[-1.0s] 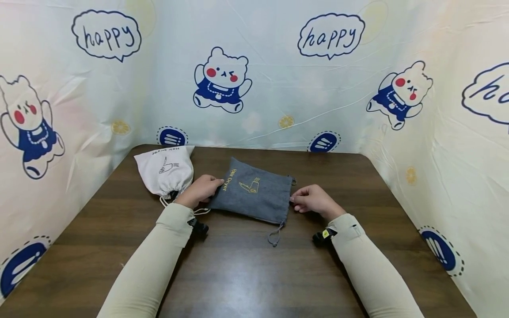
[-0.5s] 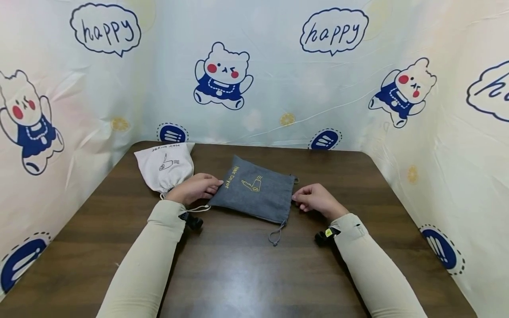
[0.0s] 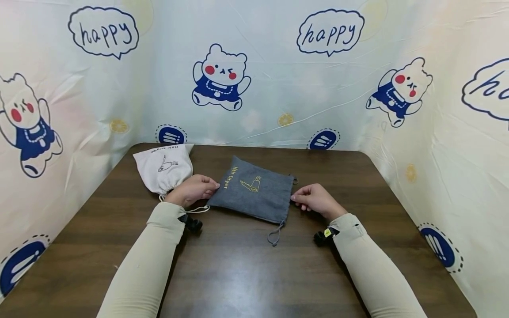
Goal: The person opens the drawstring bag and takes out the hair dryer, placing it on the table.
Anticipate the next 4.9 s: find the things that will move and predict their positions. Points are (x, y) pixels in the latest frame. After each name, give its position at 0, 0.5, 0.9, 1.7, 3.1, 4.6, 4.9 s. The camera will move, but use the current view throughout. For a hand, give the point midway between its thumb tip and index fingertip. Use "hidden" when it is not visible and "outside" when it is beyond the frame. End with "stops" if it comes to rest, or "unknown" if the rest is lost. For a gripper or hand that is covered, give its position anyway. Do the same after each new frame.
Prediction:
right hand: (285, 200) (287, 200) (288, 201) (290, 201) (293, 203) (299, 204) (300, 204)

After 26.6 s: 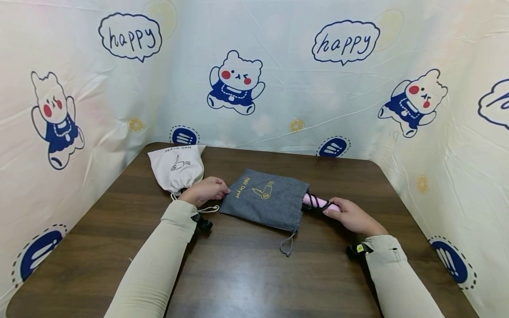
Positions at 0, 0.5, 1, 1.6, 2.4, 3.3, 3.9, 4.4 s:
right hand: (318, 212) (319, 212) (319, 212) (320, 212) (322, 212) (325, 212) stops

